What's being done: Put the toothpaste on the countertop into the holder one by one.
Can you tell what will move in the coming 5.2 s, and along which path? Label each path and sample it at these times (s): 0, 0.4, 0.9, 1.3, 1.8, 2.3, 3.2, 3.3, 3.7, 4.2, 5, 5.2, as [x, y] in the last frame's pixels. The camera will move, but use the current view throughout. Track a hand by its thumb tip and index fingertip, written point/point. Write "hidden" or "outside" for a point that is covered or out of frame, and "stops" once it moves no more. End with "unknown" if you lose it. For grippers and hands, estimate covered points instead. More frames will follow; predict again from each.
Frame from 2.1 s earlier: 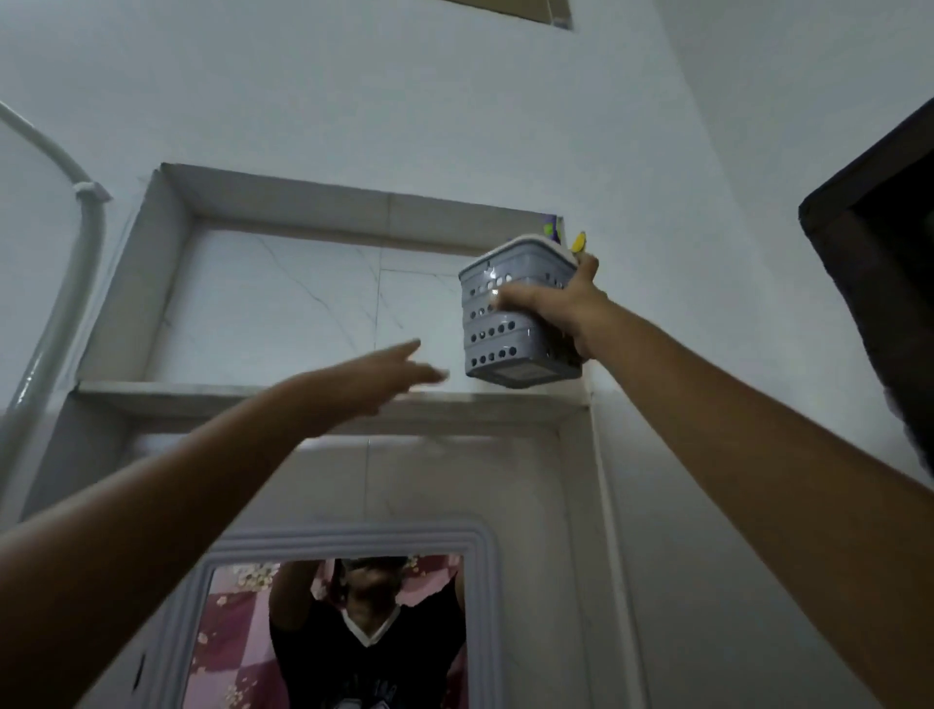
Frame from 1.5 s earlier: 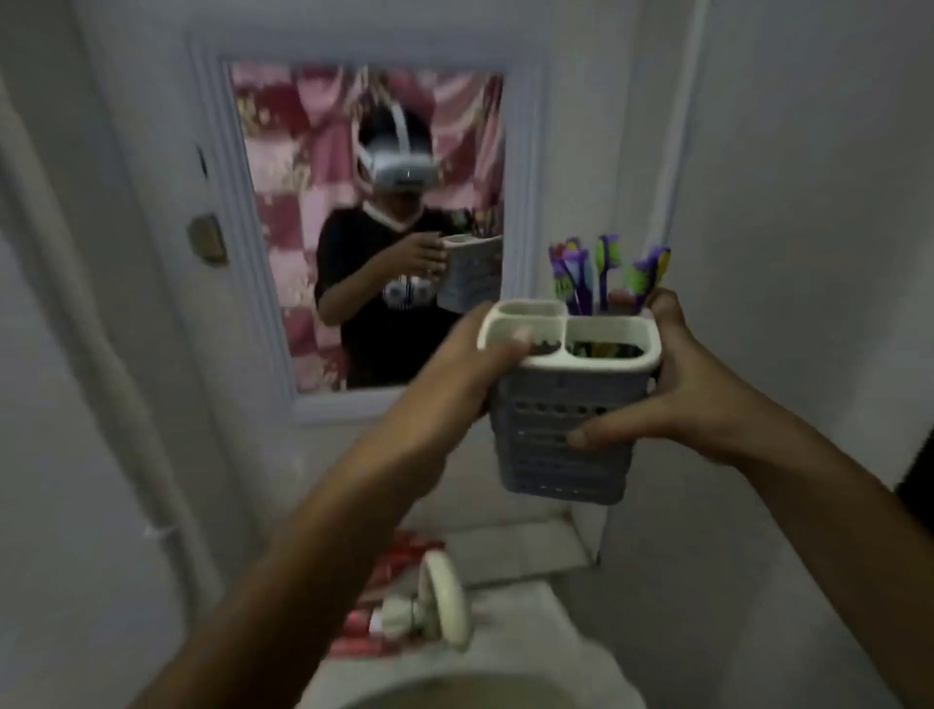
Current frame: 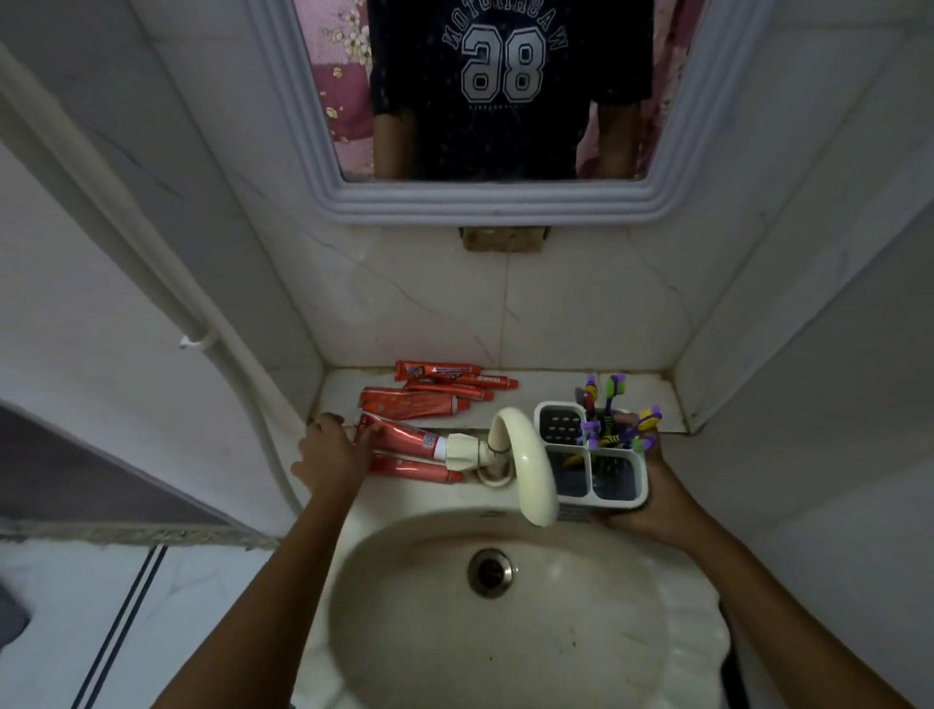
large red toothpaste tube with white cap: [404, 437] [399, 418] [545, 358] [562, 434] stops
large red toothpaste tube: [410, 402] [410, 402] [410, 402] [410, 402] [420, 405] [415, 387] [565, 400] [565, 407] stops
small red toothpaste tube: [416, 469] [416, 469] [416, 469] [416, 469] [416, 469] [416, 469] [416, 469] [416, 469] [423, 472] [441, 365] [564, 469] [564, 469]
small red toothpaste tube: [448, 389] [448, 389] [448, 389] [448, 389] [448, 389] [448, 389] [448, 389] [448, 389] [448, 389] [448, 389] [448, 389] [467, 399]
left hand: [373, 428]/[342, 429] [350, 415]/[348, 410] [511, 309]/[511, 303] [496, 363]/[491, 360] [382, 415]/[368, 391] [387, 377]/[380, 370] [566, 397]/[556, 386] [570, 400]/[561, 390] [415, 493]/[415, 468] [426, 378]/[426, 355] [445, 370]/[447, 367] [419, 416]/[416, 395]
right hand: [599, 519]/[603, 420] [591, 516]/[612, 414] [590, 517]/[618, 412] [596, 517]/[616, 412] [594, 512]/[616, 410] [593, 512]/[618, 408] [595, 516]/[619, 410] [593, 514]/[619, 407] [589, 513]/[616, 408] [589, 513]/[615, 404] [589, 508]/[624, 404] [592, 510]/[621, 412]

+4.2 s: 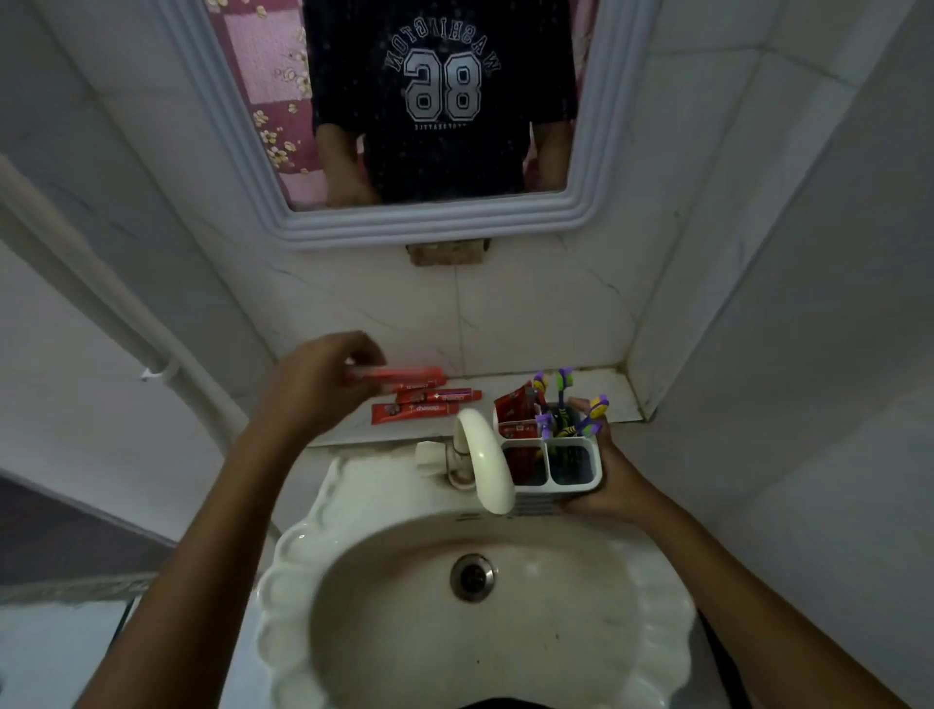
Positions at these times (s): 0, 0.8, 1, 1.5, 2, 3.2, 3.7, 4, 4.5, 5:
small red toothpaste tube: [395, 374] [523, 463] stops
small red toothpaste tube: [413, 411] [413, 411] [419, 399] [421, 407] [527, 382] [527, 463] stops
small red toothpaste tube: [438, 395] [438, 395] [438, 395] [438, 395] [438, 395] [446, 408] [553, 417] [568, 446] [573, 472] [573, 472]
small red toothpaste tube: [412, 386] [412, 386] [412, 386] [412, 386] [412, 386] [412, 386] [412, 386] [412, 386] [410, 381] [431, 396]
left hand: [382, 387]/[380, 366] [406, 381]/[408, 378] [387, 429]/[383, 409] [383, 414]/[385, 412] [502, 334]/[507, 334] [443, 424]/[435, 412] [550, 414]/[551, 400] [569, 422]/[571, 396] [381, 407]/[388, 380] [416, 400]/[412, 391]

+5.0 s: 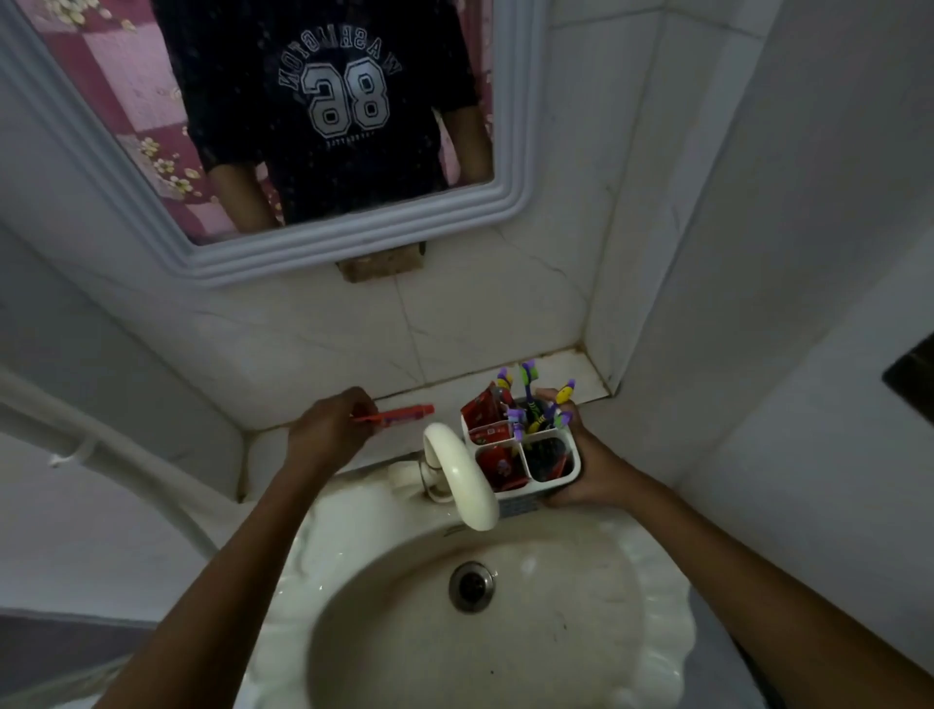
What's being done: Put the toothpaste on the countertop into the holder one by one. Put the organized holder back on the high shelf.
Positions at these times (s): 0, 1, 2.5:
small red toothpaste tube: [394, 415] [542, 461] hidden
left hand: [378, 422]/[373, 414] [498, 397]/[482, 379] unknown

